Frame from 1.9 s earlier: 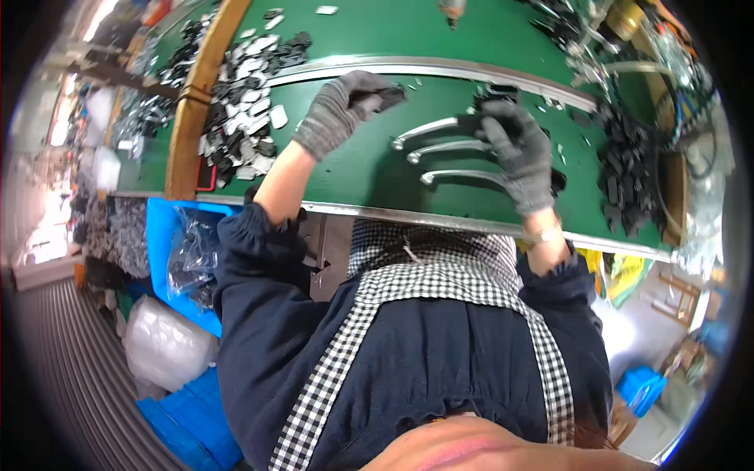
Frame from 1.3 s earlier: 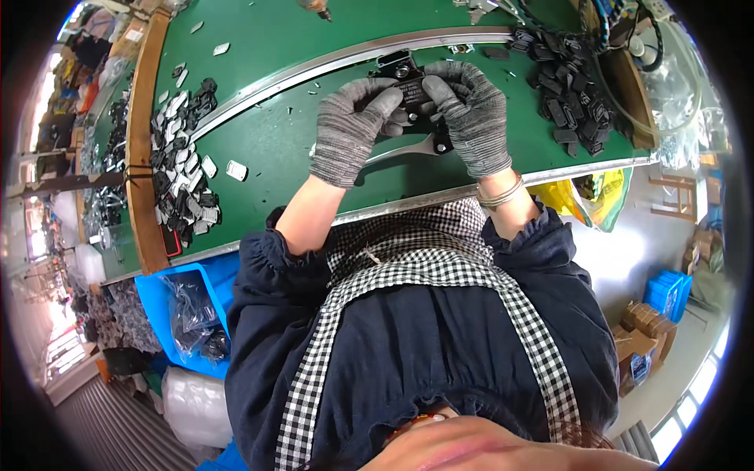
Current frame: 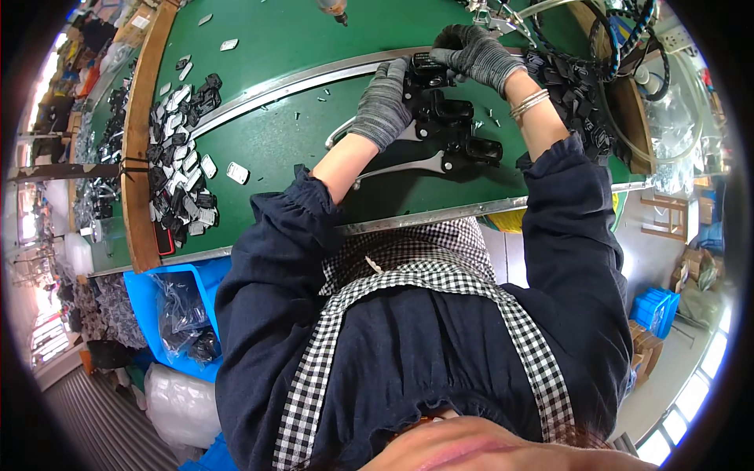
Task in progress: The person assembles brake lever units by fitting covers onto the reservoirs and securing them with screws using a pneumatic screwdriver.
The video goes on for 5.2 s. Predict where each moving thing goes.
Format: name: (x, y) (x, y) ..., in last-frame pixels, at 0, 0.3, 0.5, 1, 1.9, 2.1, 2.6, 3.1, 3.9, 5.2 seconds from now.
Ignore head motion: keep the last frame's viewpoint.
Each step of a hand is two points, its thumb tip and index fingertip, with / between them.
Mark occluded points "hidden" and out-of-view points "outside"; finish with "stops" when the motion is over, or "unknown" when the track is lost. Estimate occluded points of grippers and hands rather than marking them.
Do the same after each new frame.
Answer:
brake lever unit with silver handle: (415, 82) (415, 82) (415, 82) (433, 77) (438, 86) (437, 85) (418, 94) stops
black reservoir cover: (426, 64) (439, 64) (440, 63) (437, 66) (441, 73) stops
left hand: (415, 96)/(406, 59) (423, 91)/(413, 61) (418, 79)/(413, 62) (418, 90)/(412, 64) (429, 78)/(425, 60) (427, 70)/(425, 65) (290, 115)/(284, 103) (262, 161)/(247, 156) (450, 121)/(445, 67) (443, 93)/(437, 74)
right hand: (429, 54)/(435, 49) (443, 56)/(442, 48) (441, 59)/(437, 51) (439, 55)/(439, 54) (436, 69)/(437, 68) (436, 68)/(437, 68) (510, 80)/(514, 67) (526, 79)/(527, 69) (471, 86)/(451, 83) (474, 110)/(473, 80)

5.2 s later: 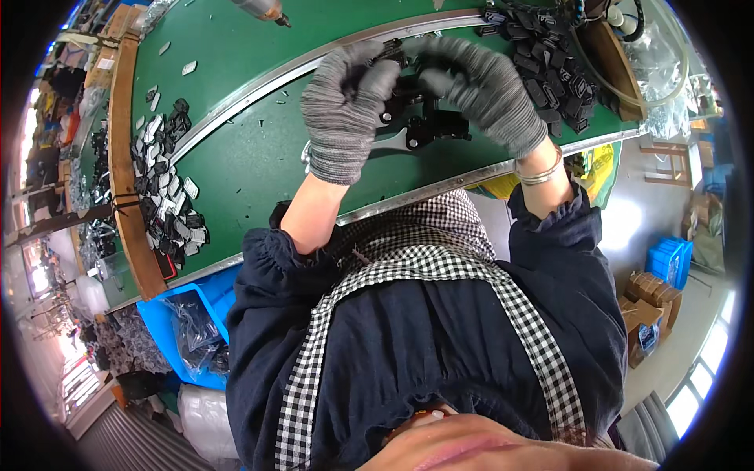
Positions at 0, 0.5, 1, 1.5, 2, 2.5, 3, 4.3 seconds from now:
black reservoir cover: hidden hidden hidden hidden hidden hidden (480, 33) (434, 91)
black and white reservoir gasket: hidden hidden hidden hidden hidden (200, 178) (205, 156) hidden
left hand: (388, 70)/(380, 52) (406, 101)/(388, 75) (398, 103)/(384, 72) (230, 173)/(219, 163) (186, 200)/(179, 196) (207, 173)/(190, 178) (210, 154)/(207, 147) (418, 94)/(414, 79)
right hand: (424, 81)/(416, 50) (414, 73)/(421, 65) (451, 55)/(453, 44) (500, 53)/(503, 33) (506, 21)/(513, 10) (530, 27)/(529, 19) (486, 42)/(488, 30) (460, 75)/(452, 71)

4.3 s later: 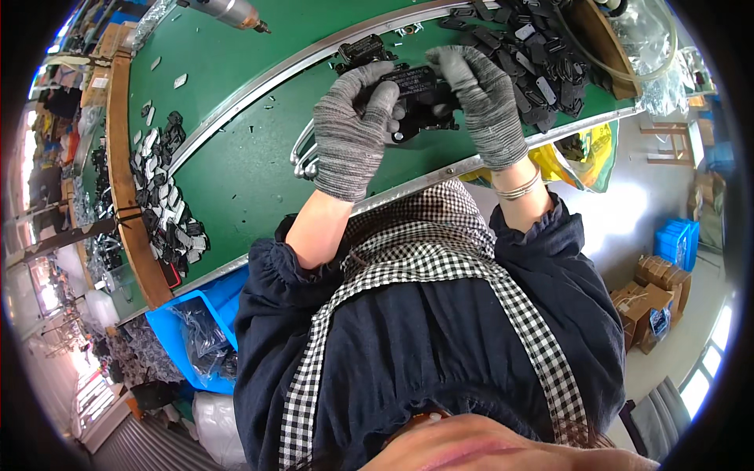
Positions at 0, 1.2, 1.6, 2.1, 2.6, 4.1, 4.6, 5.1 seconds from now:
brake lever unit with silver handle: (402, 130) (403, 133) (423, 131) (421, 127) (418, 123) (416, 120) (418, 120) (423, 122)
black reservoir cover: (412, 82) (422, 109) (434, 110) (439, 109) stops
yellow pneumatic screwdriver with screw feeder: hidden hidden hidden outside (468, 33) (439, 46) (431, 58) (449, 35)
left hand: (395, 87)/(392, 72) (429, 139)/(399, 101) (449, 129)/(426, 96) (445, 127)/(428, 93) (446, 124)/(425, 95) (447, 125)/(425, 97) (446, 125)/(426, 99) (454, 117)/(426, 89)
right hand: (436, 63)/(430, 60) (430, 99)/(433, 93) (442, 97)/(450, 92) outside outside outside outside outside

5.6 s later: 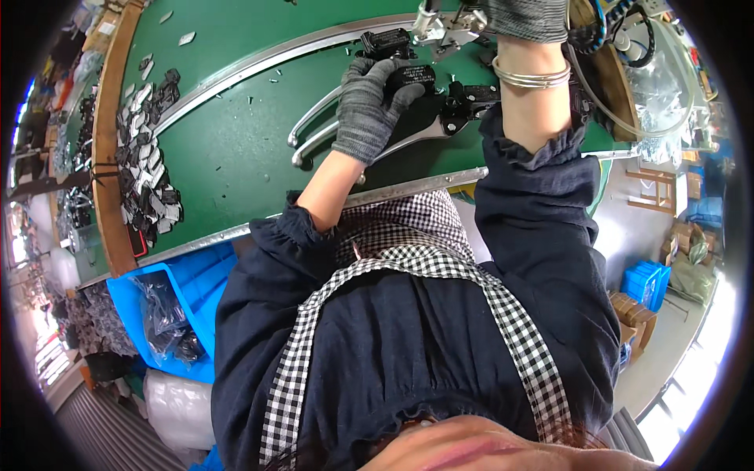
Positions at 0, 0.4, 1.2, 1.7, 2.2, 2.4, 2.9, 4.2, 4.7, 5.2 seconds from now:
yellow pneumatic screwdriver with screw feeder: (462, 14) (447, 16) (443, 23) (418, 27) (409, 41) (408, 37) outside outside outside (383, 3)
left hand: (419, 91)/(401, 66) (418, 99)/(401, 71) (418, 102)/(402, 73) (420, 102)/(403, 76) (420, 97)/(408, 73) (422, 95)/(407, 67) (382, 51)/(360, 24) (400, 59)/(385, 37) (402, 63)/(388, 40) (402, 57)/(385, 36)

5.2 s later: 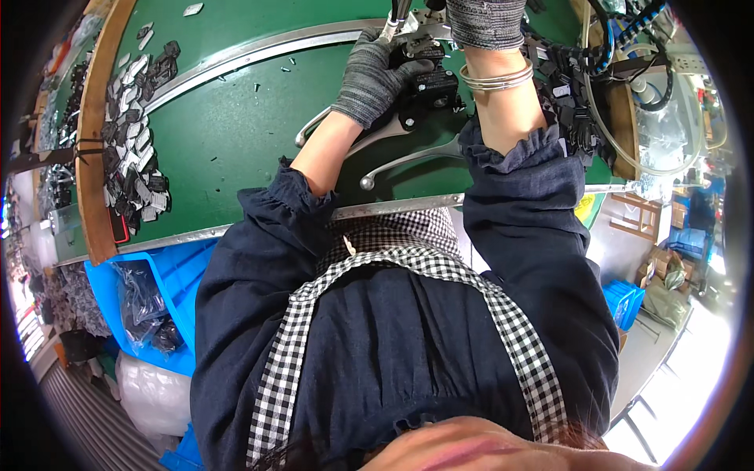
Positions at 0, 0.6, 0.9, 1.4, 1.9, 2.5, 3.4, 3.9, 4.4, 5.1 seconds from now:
brake lever unit with silver handle: (410, 53) (407, 53) (392, 77) (382, 73) (290, 110) (57, 109) hidden hidden hidden hidden
brake lever unit with silver handle: (411, 114) (411, 114) (411, 114) (413, 104) (330, 114) (64, 97) hidden hidden hidden hidden
brake lever unit with silver handle: (457, 146) (457, 146) (457, 146) (439, 133) (363, 121) (75, 94) hidden hidden hidden hidden
black reservoir cover: (423, 49) (419, 47) (421, 47) (407, 38) (274, 84) hidden hidden hidden hidden hidden
black reservoir cover: (436, 81) (436, 81) (436, 81) (442, 78) (332, 74) hidden hidden hidden hidden hidden
black reservoir cover: (503, 121) (503, 121) (503, 121) (476, 122) (393, 87) hidden hidden hidden hidden hidden
yellow pneumatic screwdriver with screw feeder: (430, 9) (509, 6) outside outside hidden hidden hidden hidden hidden hidden
brake lever unit with silver handle: hidden hidden hidden hidden hidden hidden outside outside outside (439, 4)
left hand: (427, 65)/(412, 39) (414, 67)/(403, 35) (376, 163)/(349, 90) (367, 150)/(363, 125) (309, 182)/(307, 169) (66, 92)/(62, 99) outside outside outside (276, 17)/(275, 13)
right hand: outside outside (521, 86)/(533, 54) (454, 136)/(476, 109) (482, 143)/(487, 126) (397, 192)/(398, 184) (459, 154)/(469, 139) outside outside (502, 4)/(502, 2)

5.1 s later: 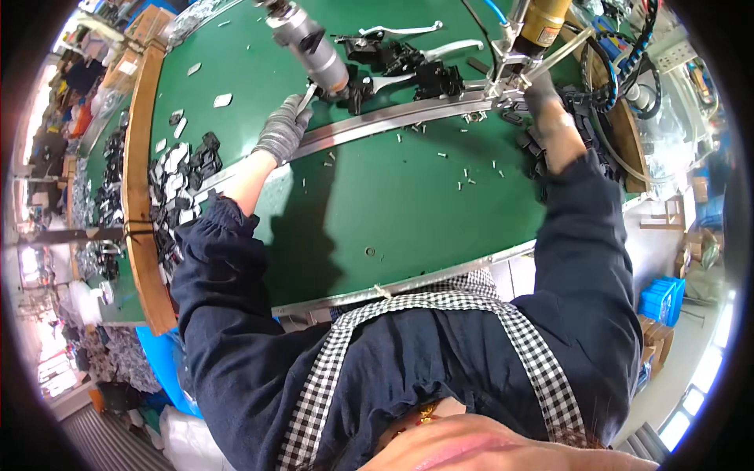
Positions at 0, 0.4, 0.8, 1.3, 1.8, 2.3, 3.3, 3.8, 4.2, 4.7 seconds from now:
brake lever unit with silver handle: (320, 85) (291, 152) (339, 202) (309, 202) (343, 186) (421, 182) (456, 176) (456, 176) (456, 176) hidden
brake lever unit with silver handle: (368, 87) (368, 87) (357, 84) (360, 74) (422, 64) (450, 204) (443, 201) (443, 201) (443, 201) hidden
brake lever unit with silver handle: (445, 82) (445, 82) (445, 82) (445, 82) hidden hidden (439, 75) (420, 75) (414, 97) (460, 210)
left hand: (303, 106)/(301, 101) (293, 186)/(295, 181) (336, 225)/(331, 221) (310, 229)/(307, 223) (335, 208)/(329, 201) (385, 189)/(381, 176) (440, 233)/(431, 175) (421, 109)/(401, 100) (399, 79)/(392, 70) (466, 255)/(454, 220)
right hand: (499, 60)/(498, 55) (414, 121)/(412, 87) (372, 93)/(364, 73) (346, 90)/(352, 71) (435, 42)/(454, 15) (485, 170)/(475, 175) (453, 82)/(455, 61) (425, 83)/(425, 59) (442, 103)/(433, 73) (464, 252)/(440, 167)

